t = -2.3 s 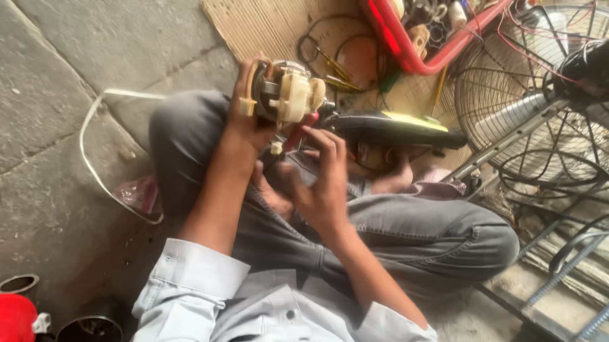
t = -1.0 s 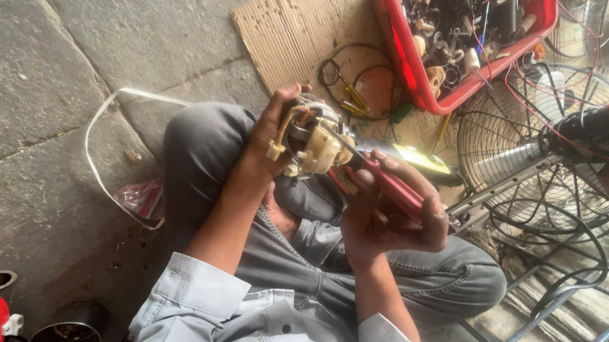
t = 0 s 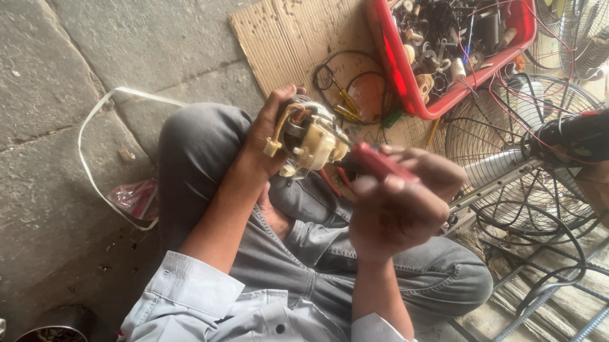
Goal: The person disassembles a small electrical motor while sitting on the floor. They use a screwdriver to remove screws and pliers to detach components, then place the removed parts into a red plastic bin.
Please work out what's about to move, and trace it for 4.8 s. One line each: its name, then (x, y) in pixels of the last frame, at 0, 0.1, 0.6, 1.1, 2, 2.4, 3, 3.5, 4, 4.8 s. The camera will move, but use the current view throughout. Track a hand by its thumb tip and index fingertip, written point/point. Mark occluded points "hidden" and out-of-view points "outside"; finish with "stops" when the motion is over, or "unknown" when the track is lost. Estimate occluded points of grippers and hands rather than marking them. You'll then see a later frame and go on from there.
red-handled screwdriver: (369, 157) (366, 149) (365, 149) (385, 161) (383, 152) (379, 148) (377, 155) (378, 157) (367, 154) (410, 173)
right hand: (373, 176)/(405, 172) (387, 174)/(418, 155) (387, 178)/(413, 149) (394, 168)/(446, 180) (386, 162)/(423, 172) (401, 170)/(431, 161) (386, 185)/(403, 178) (388, 196)/(420, 176) (367, 174)/(377, 179) (425, 190)/(475, 213)

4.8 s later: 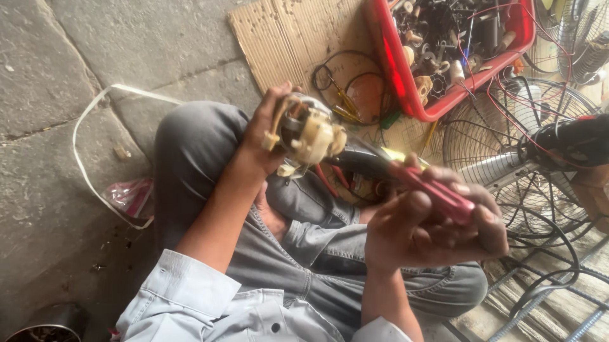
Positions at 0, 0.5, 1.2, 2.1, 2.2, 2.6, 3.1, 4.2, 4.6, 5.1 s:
metal fan motor on black and yellow stand: (303, 123) (294, 114) (287, 111) (288, 113) (289, 113) (290, 113) (291, 114) (292, 115) (293, 117) (299, 119)
cream plastic gearbox: (318, 139) (311, 122) (303, 118) (304, 120) (305, 120) (304, 121) (305, 122) (307, 123) (309, 127) (317, 132)
red-handled screwdriver: (407, 176) (371, 178) (368, 176) (365, 179) (366, 186) (361, 179) (368, 183) (377, 174) (340, 146) (327, 164)
left hand: (283, 87)/(300, 93) (273, 76)/(295, 91) (264, 72)/(293, 85) (267, 74)/(293, 87) (267, 72)/(294, 86) (264, 74)/(293, 85) (271, 71)/(292, 85) (272, 73)/(293, 88) (274, 76)/(295, 90) (277, 79)/(292, 89)
right hand: (422, 193)/(471, 217) (379, 181)/(426, 207) (355, 181)/(416, 204) (371, 206)/(390, 198) (370, 216)/(398, 209) (380, 210)/(392, 198) (379, 209)/(405, 198) (381, 175)/(428, 191) (283, 160)/(350, 108) (291, 151)/(338, 111)

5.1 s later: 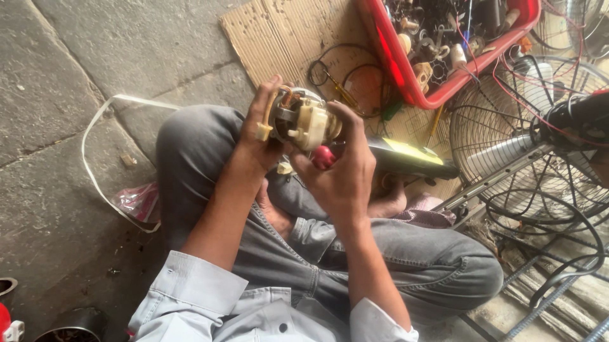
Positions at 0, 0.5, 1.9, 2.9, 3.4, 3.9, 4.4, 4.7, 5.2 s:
cream plastic gearbox: (314, 126) (315, 136) (313, 139) stops
red-handled screwdriver: (324, 157) (324, 166) (387, 142) (378, 135) (381, 135) (402, 140) (379, 133) stops
right hand: (288, 146)/(331, 103) (289, 151)/(334, 114) (392, 136)/(448, 164) (384, 143)/(431, 150) (385, 143)/(443, 145) (405, 139)/(453, 164) (375, 132)/(437, 155) (369, 130)/(434, 153) (370, 131)/(441, 143)

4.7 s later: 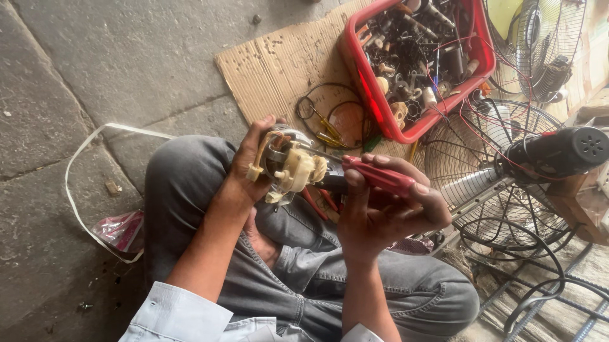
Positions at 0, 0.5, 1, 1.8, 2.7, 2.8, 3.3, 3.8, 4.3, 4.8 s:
red-handled screwdriver: (360, 166) (362, 166) (353, 159) (348, 160) (349, 163) (350, 163) (391, 139) (393, 114) (392, 138) (314, 191)
right hand: (354, 166)/(412, 188) (355, 166)/(418, 179) (351, 169)/(397, 165) (364, 174)/(383, 155) (346, 171)/(382, 163) (369, 171)/(397, 164) (322, 155)/(303, 140) (314, 161)/(299, 149) (328, 155)/(315, 139) (286, 192)/(301, 148)

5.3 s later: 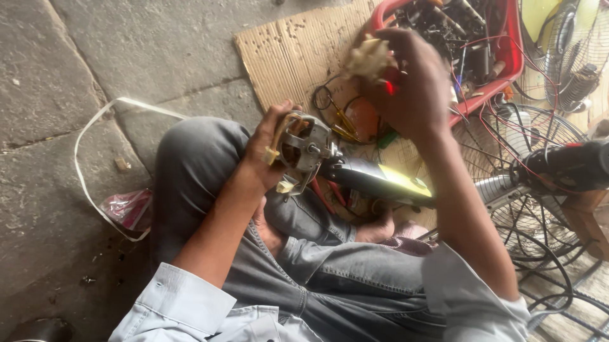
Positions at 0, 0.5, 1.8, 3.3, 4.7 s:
metal fan motor on black and yellow stand: (304, 143) (306, 150) (304, 139) (310, 119) (319, 125)
cream plastic gearbox: (369, 59) (327, 61) stops
red-handled screwdriver: (389, 87) (390, 95) (341, 95) stops
red-handled pliers: (327, 195) (327, 195) (319, 189) (335, 153) (378, 161)
left hand: (285, 103)/(299, 110) (287, 109)/(302, 114) (278, 114)/(291, 104) (294, 116)/(295, 94) (318, 132)/(320, 112)
right hand: (357, 72)/(385, 39) (319, 77)/(333, 43) (329, 200)/(330, 193) (325, 191)/(346, 147) (387, 155)/(421, 143)

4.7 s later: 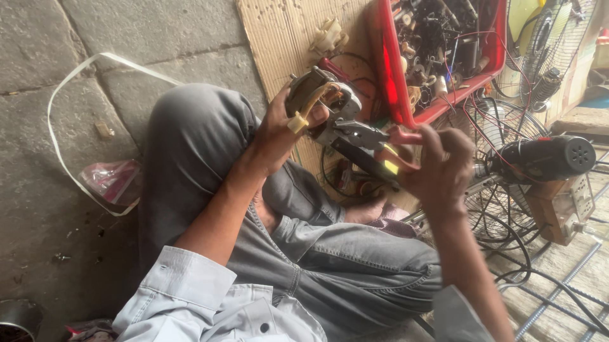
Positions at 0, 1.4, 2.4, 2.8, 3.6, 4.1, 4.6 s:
metal fan motor on black and yellow stand: (324, 103) (324, 110) (329, 106) (329, 108) (325, 110) (303, 95) (293, 103)
red-handled pliers: (381, 143) (365, 157) (391, 137) (394, 126) (358, 165) (330, 189) (462, 171)
left hand: (325, 109)/(323, 90) (331, 122)/(327, 94) (326, 120)/(317, 85) (329, 123)/(305, 86) (331, 125)/(328, 95) (298, 103)/(299, 81) (275, 117)/(288, 118)
right hand: (386, 138)/(422, 127) (362, 157)/(390, 155) (385, 136)/(422, 121) (413, 98)/(427, 87) (362, 167)/(376, 168) (312, 211)/(337, 176) (398, 181)/(438, 173)

